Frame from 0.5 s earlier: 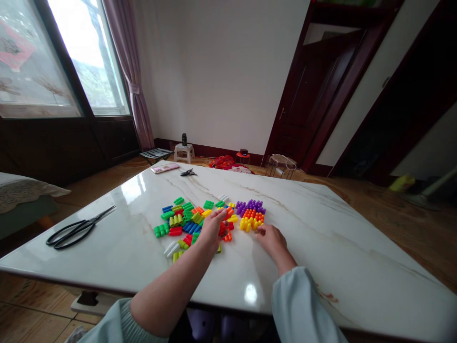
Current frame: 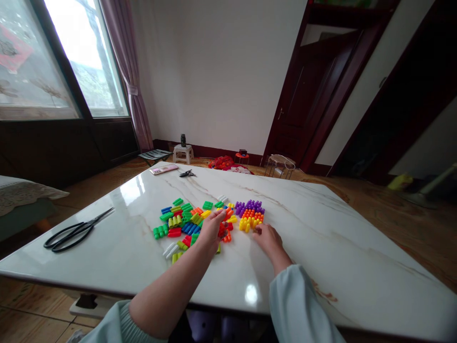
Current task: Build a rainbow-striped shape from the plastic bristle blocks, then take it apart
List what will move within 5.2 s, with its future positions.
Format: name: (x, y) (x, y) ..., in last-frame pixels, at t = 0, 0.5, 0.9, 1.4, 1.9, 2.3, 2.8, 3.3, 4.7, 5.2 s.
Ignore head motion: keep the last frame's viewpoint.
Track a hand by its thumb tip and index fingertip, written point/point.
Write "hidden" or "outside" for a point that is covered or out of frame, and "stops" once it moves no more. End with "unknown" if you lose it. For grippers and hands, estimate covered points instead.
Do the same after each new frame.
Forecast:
orange plastic block: hidden hidden hidden (235, 216) (250, 226) (238, 220) (237, 219) (235, 219) (239, 232) (231, 233)
left hand: (229, 211)/(226, 211) (230, 209)/(226, 210) (230, 211)/(227, 210) (239, 219)/(233, 215) (218, 208)/(221, 209) (223, 218)/(219, 207) (222, 209)/(219, 206) (237, 218)/(232, 214) (228, 216)/(229, 215) (177, 224)/(181, 219)
right hand: (256, 234)/(255, 230) (249, 237)/(247, 236) (246, 235)/(246, 235) (238, 216)/(238, 215) (245, 229)/(245, 227) (235, 223)/(235, 219) (225, 219)/(221, 217) (232, 221)/(233, 219) (245, 235)/(242, 232) (238, 235)/(234, 231)

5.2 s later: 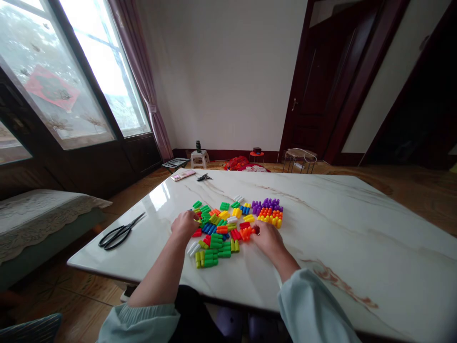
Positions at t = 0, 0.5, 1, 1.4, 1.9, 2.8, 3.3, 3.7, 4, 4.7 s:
orange plastic block: (248, 232) (244, 233) (241, 234) (242, 221) (250, 213) (275, 205) (276, 204) (278, 227) (274, 228) (272, 228)
orange plastic block: (215, 212) (216, 212) (218, 212) (224, 207) (244, 218) (248, 220) (246, 214) (248, 218) stops
left hand: (197, 224)/(200, 220) (217, 218)/(221, 207) (215, 216)/(221, 208) (226, 207)/(228, 202) (246, 200)/(257, 209) (251, 209)/(252, 208) (246, 203)/(249, 212) (253, 211)/(248, 212) stops
right hand: (255, 234)/(251, 230) (249, 236)/(245, 233) (247, 237)/(243, 233) (244, 223)/(246, 221) (251, 212)/(253, 208) (277, 205)/(280, 207) (278, 207)/(282, 208) (282, 228)/(281, 226) (280, 230)/(278, 226) (277, 228)/(277, 227)

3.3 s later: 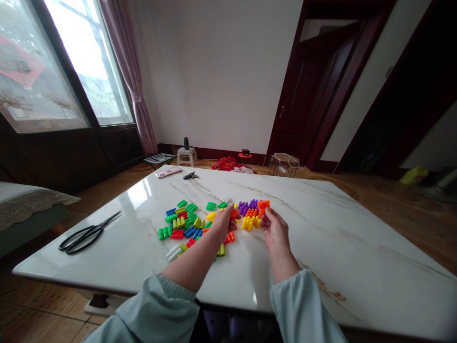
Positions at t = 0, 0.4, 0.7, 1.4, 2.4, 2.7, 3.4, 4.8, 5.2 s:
orange plastic block: (264, 205) (264, 227) (260, 228) (258, 229) hidden hidden (255, 227) stops
orange plastic block: (233, 214) (235, 218) (235, 218) (235, 218) (246, 220) (246, 219) (269, 209) (263, 220) (262, 219)
left hand: (234, 203)/(237, 212) (240, 211)/(236, 213) (241, 212)/(237, 215) (241, 212)/(237, 215) (249, 229)/(247, 217) (249, 227)/(250, 214) (249, 246)/(254, 235) (254, 240)/(252, 235) (254, 239)/(252, 234)
right hand: (265, 209)/(268, 209) (267, 229)/(266, 226) (265, 231)/(263, 227) (263, 228)/(263, 228) (248, 224)/(249, 219) (250, 220)/(252, 217) (270, 212)/(274, 213) (265, 221)/(268, 221) (263, 221)/(265, 221)

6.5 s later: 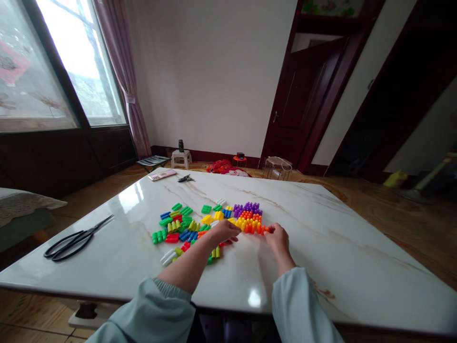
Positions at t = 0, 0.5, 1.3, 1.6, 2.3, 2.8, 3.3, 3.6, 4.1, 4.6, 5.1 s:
orange plastic block: (203, 235) (203, 235) (203, 235) (203, 235) (204, 228) (229, 222) (241, 224) (239, 235) (231, 238) stops
left hand: (241, 234)/(242, 233) (240, 233)/(241, 233) (201, 215)/(203, 211) (202, 235)/(205, 228) (207, 234)/(208, 231) (231, 223)/(228, 230) (221, 232)/(224, 233) (215, 241)/(222, 237) (223, 248)/(225, 236) (225, 239)/(224, 231) (224, 242)/(226, 233)
right hand: (268, 234)/(267, 231) (265, 232)/(263, 230) (258, 219)/(258, 213) (256, 220)/(254, 217) (248, 220)/(247, 218) (231, 225)/(230, 215) (238, 227)/(240, 223) (238, 238)/(238, 237) (231, 243)/(228, 237) unknown

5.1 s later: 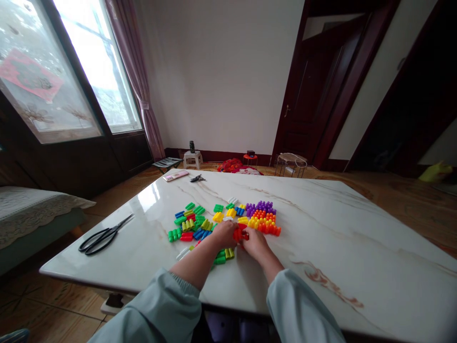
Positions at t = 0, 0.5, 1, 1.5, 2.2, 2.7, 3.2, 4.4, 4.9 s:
orange plastic block: (237, 234) (235, 230) (231, 215) (244, 222) (264, 239) (258, 235) (254, 230) hidden hidden
left hand: (237, 242)/(239, 233) (235, 236)/(237, 230) (237, 215)/(234, 218) (244, 213)/(243, 224) (237, 215)/(235, 210) (234, 204)/(238, 212) (237, 203)/(242, 216) (227, 233)/(229, 231) (233, 234)/(231, 232)
right hand: (241, 240)/(239, 234) (241, 240)/(238, 234) (239, 234)/(237, 225) (244, 217)/(245, 217) (269, 241)/(264, 238) (264, 234)/(265, 230) (258, 232)/(256, 229) (247, 238)/(245, 237) (237, 233)/(236, 225)

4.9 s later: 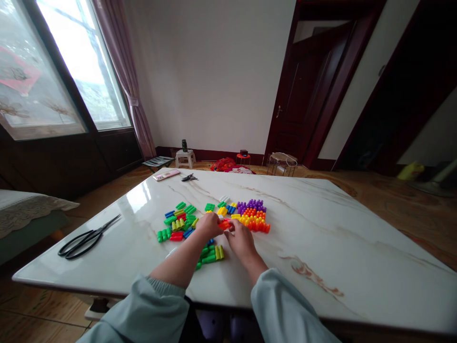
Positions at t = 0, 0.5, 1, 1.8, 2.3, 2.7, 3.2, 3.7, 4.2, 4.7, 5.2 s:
small orange plastic block: (225, 225) (246, 225) (250, 230) (248, 229) (243, 228) (242, 226) hidden hidden hidden hidden hidden
yellow plastic block: hidden (208, 216) (208, 216) (208, 216) (208, 216) (208, 216) (208, 216) (208, 216) (208, 216) (221, 212) (222, 211)
left hand: (224, 233)/(221, 230) (239, 230)/(240, 226) (240, 240)/(240, 236) (245, 241)/(246, 233) (220, 219)/(225, 214) (219, 217)/(223, 211) (162, 236)/(169, 228) (190, 231)/(193, 227) (211, 222)/(216, 211) (212, 220)/(217, 215) (218, 208)/(219, 207)
right hand: (227, 231)/(227, 223) (253, 223)/(254, 217) (256, 232)/(251, 228) (252, 235)/(252, 235) (246, 234)/(246, 234) (241, 235)/(240, 234) (237, 235)/(238, 235) (238, 236)/(238, 236) (236, 236)/(235, 235) (234, 238)/(233, 237) (234, 232)/(233, 230)

